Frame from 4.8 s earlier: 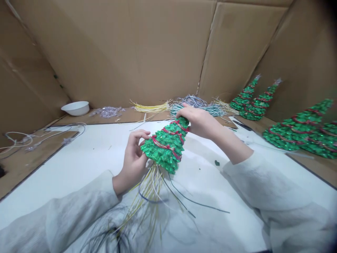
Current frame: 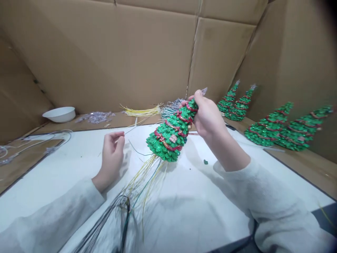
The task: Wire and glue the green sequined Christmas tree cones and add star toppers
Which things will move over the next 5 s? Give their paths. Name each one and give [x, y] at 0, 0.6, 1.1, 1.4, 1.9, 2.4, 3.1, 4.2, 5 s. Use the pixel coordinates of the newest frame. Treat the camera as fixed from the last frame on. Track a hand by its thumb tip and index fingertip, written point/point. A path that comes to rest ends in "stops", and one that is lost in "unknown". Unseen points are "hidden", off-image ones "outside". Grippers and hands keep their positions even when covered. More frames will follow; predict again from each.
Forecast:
green Christmas tree with star topper and trailing wires: [174, 132] [170, 141] [167, 148] [167, 150] [168, 150] [168, 150] [168, 145] [167, 143] [166, 146]
left hand: [126, 138]/[124, 135] [161, 163]/[158, 141] [161, 166]/[157, 146] [161, 168]/[160, 148] [162, 168]/[160, 149] [162, 167]/[160, 149] [161, 165]/[158, 147] [161, 164]/[160, 148] [161, 166]/[157, 145]
right hand: [197, 82]/[191, 98] [174, 99]/[175, 109] [170, 110]/[171, 117] [167, 111]/[169, 116] [160, 113]/[164, 115] [158, 112]/[164, 116] [175, 110]/[159, 130] [176, 116]/[154, 126] [176, 115]/[152, 123]

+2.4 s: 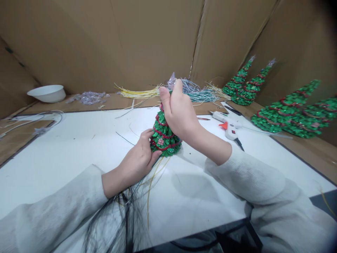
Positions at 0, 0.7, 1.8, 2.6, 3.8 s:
right hand: [154, 84]/[162, 92] [176, 79]/[155, 109] [176, 90]/[150, 105] [177, 89]/[148, 100] [177, 90]/[150, 103]

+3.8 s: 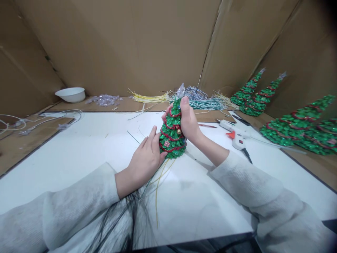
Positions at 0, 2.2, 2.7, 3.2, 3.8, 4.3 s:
green Christmas tree with star topper and trailing wires: [173, 131] [172, 133] [174, 133] [174, 136] [172, 141] [172, 139]
right hand: [188, 98]/[162, 108] [185, 95]/[168, 114] [189, 91]/[173, 111] [192, 87]/[172, 107] [192, 90]/[168, 112] [192, 89]/[166, 104]

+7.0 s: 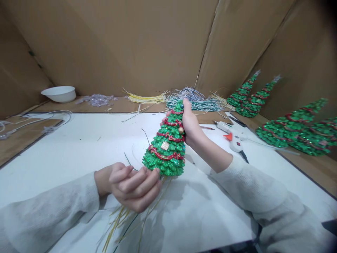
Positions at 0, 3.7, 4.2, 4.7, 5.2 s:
green Christmas tree with star topper and trailing wires: [169, 143] [278, 79] [284, 69] [273, 44] [279, 51]
right hand: [186, 96]/[166, 110] [307, 30]/[291, 50] outside/[321, 27] outside outside/[315, 5]

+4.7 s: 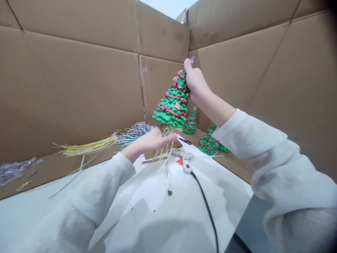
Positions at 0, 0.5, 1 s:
green Christmas tree with star topper and trailing wires: [174, 103] [181, 105] [197, 115]
right hand: [186, 56]/[178, 73] [190, 69]/[186, 82] [198, 100]/[200, 100]

